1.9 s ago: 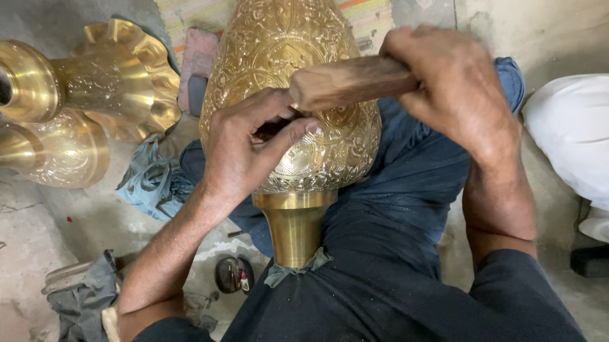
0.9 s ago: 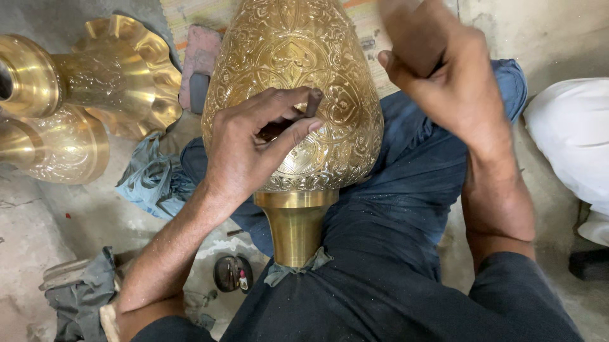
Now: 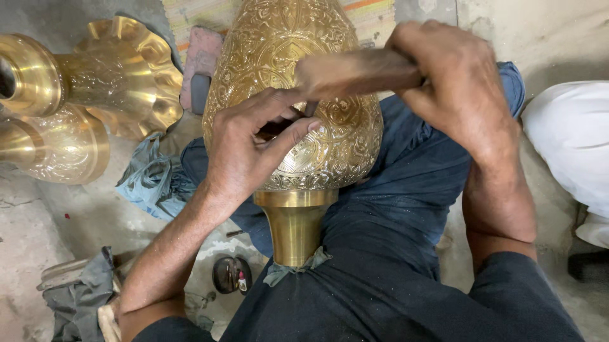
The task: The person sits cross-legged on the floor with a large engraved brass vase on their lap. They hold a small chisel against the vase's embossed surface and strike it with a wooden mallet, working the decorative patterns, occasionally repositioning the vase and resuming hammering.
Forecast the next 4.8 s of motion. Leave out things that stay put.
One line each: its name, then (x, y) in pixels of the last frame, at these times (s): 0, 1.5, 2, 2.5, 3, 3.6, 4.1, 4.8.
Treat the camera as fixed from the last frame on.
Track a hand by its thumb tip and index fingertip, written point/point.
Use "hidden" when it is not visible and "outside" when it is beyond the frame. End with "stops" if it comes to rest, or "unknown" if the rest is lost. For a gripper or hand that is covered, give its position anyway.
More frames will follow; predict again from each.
wooden mallet: (388, 70) (385, 70) (400, 55) (387, 56) (378, 51) (399, 80) (389, 96) (460, 50)
small metal chisel: (310, 108) (304, 116) (302, 115) (299, 112) (287, 112) (309, 124) (308, 128) (317, 115)
left hand: (314, 125)/(305, 97) (311, 128)/(299, 106) (310, 128)/(296, 103) (307, 127)/(294, 102) (295, 129)/(285, 104) (307, 144)/(304, 116) (309, 142)/(306, 115) (313, 138)/(312, 106)
right hand: (401, 79)/(404, 48) (414, 72)/(402, 47) (411, 68)/(408, 40) (399, 65)/(398, 45) (388, 70)/(391, 41) (405, 83)/(407, 61) (402, 103)/(400, 78) (408, 72)/(413, 79)

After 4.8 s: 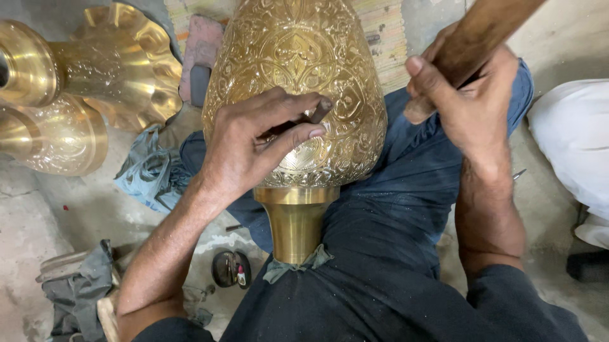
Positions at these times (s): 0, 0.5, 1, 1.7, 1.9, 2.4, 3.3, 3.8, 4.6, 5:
wooden mallet: (468, 46) (401, 84) (407, 62) (391, 69) (388, 71) (406, 46) (393, 72) (392, 68) (404, 74) (393, 98)
small metal chisel: (320, 111) (315, 114) (316, 106) (309, 110) (308, 111) (304, 105) (307, 112) (309, 106) (281, 106) (326, 102)
left hand: (315, 135)/(315, 101) (316, 133)/(314, 102) (314, 130)/(312, 100) (313, 125)/(305, 97) (314, 129)/(303, 110) (309, 128)/(298, 99) (311, 126)/(304, 99) (309, 126)/(303, 99) (295, 120)/(279, 90) (321, 125)/(322, 99)
right hand: (414, 68)/(419, 75) (415, 90)/(413, 64) (401, 77)/(416, 55) (397, 71)/(401, 44) (404, 83)/(396, 51) (398, 65)/(413, 39) (398, 79)/(403, 51) (402, 79)/(396, 53) (408, 106)/(415, 75) (400, 118)/(404, 88)

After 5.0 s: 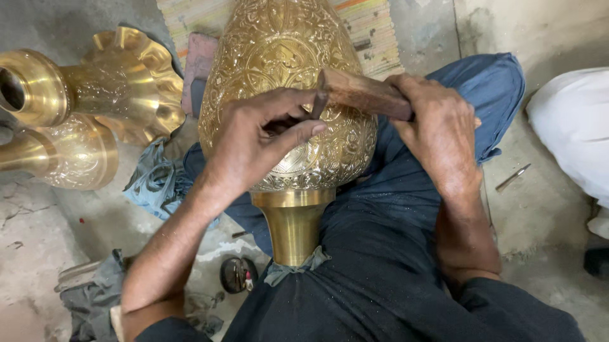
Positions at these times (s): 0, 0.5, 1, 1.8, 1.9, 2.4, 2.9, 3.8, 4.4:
wooden mallet: (385, 99) (427, 87) (407, 98) (404, 98) (398, 102) (399, 102) (409, 92) (397, 103) (381, 94)
small metal chisel: (318, 106) (317, 120) (322, 116) (323, 115) (321, 116) (319, 116) (324, 114) (322, 119) (292, 135)
left hand: (314, 129)/(314, 104) (312, 140)/(314, 113) (316, 139)/(319, 108) (318, 138)/(321, 110) (319, 137)/(321, 108) (318, 135)/(322, 108) (318, 140)/(322, 106) (319, 137)/(320, 112) (298, 145)/(282, 125)
right hand: (394, 118)/(395, 88) (404, 100)/(424, 81) (393, 105)/(409, 87) (394, 115)/(406, 88) (408, 112)/(410, 84) (408, 111)/(413, 87) (396, 101)/(416, 88) (401, 108)/(410, 97) (395, 103)/(388, 79)

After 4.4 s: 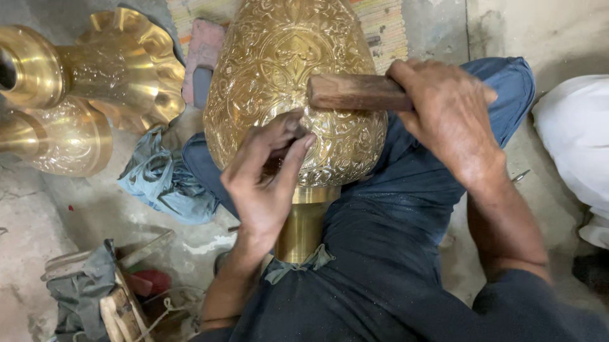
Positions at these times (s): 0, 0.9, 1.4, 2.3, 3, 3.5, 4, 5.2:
wooden mallet: (390, 93) (408, 82) (406, 94) (406, 98) (405, 98) (407, 96) (411, 84) (412, 88)
small metal chisel: (301, 130) (319, 125) (311, 131) (307, 139) (309, 135) (309, 137) (320, 120) (321, 121)
left hand: (305, 141)/(291, 120) (322, 143)/(315, 125) (318, 144)/(310, 125) (319, 145)/(310, 126) (322, 146)/(312, 123) (320, 146)/(313, 120) (320, 143)/(313, 112) (322, 144)/(315, 114)
right hand: (403, 103)/(399, 78) (415, 83)/(411, 53) (419, 99)/(423, 74) (418, 105)/(421, 77) (415, 105)/(418, 76) (425, 99)/(415, 68) (411, 94)/(419, 69) (410, 101)/(422, 79)

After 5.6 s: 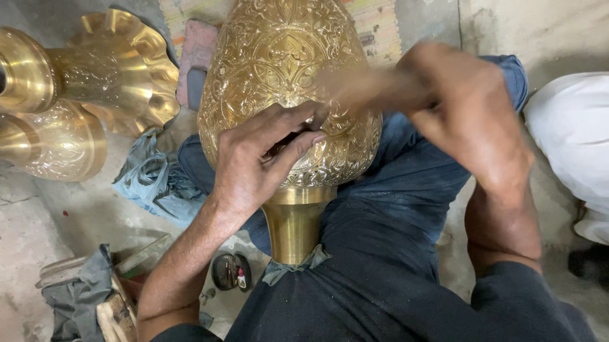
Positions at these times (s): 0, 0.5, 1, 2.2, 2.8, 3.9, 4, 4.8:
wooden mallet: (402, 88) (396, 95) (416, 80) (398, 92) (398, 52) (395, 72) (391, 67) (389, 83)
small metal chisel: (318, 119) (312, 124) (319, 116) (315, 124) (305, 127) stops
left hand: (318, 142)/(313, 115) (318, 139)/(308, 110) (316, 138)/(311, 106) (314, 143)/(311, 113) (316, 143)/(302, 118) (311, 144)/(297, 119) (312, 144)/(297, 124) (311, 144)/(299, 130)
right hand: (412, 103)/(417, 74) (416, 101)/(420, 69) (412, 98)/(418, 73) (409, 98)/(415, 77) (404, 58)/(392, 26) (401, 91)/(410, 57) (404, 92)/(408, 58) (399, 91)/(403, 62)

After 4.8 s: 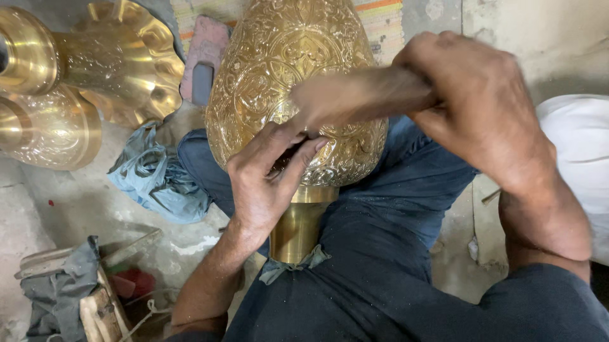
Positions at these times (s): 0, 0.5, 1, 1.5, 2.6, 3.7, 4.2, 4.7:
wooden mallet: (398, 90) (400, 74) (394, 88) (399, 99) (394, 99) (390, 101) (394, 109) (394, 111)
left hand: (318, 145)/(306, 130) (319, 147)/(308, 123) (317, 149)/(307, 124) (315, 148)/(303, 133) (312, 153)/(306, 129) (311, 153)/(303, 133) (310, 155)/(302, 140) (305, 156)/(301, 136)
right hand: (406, 99)/(413, 71) (402, 103)/(408, 77) (408, 101)/(403, 75) (405, 106)/(410, 77) (409, 109)/(403, 86) (406, 114)/(397, 92) (398, 117)/(403, 90) (409, 114)/(400, 88)

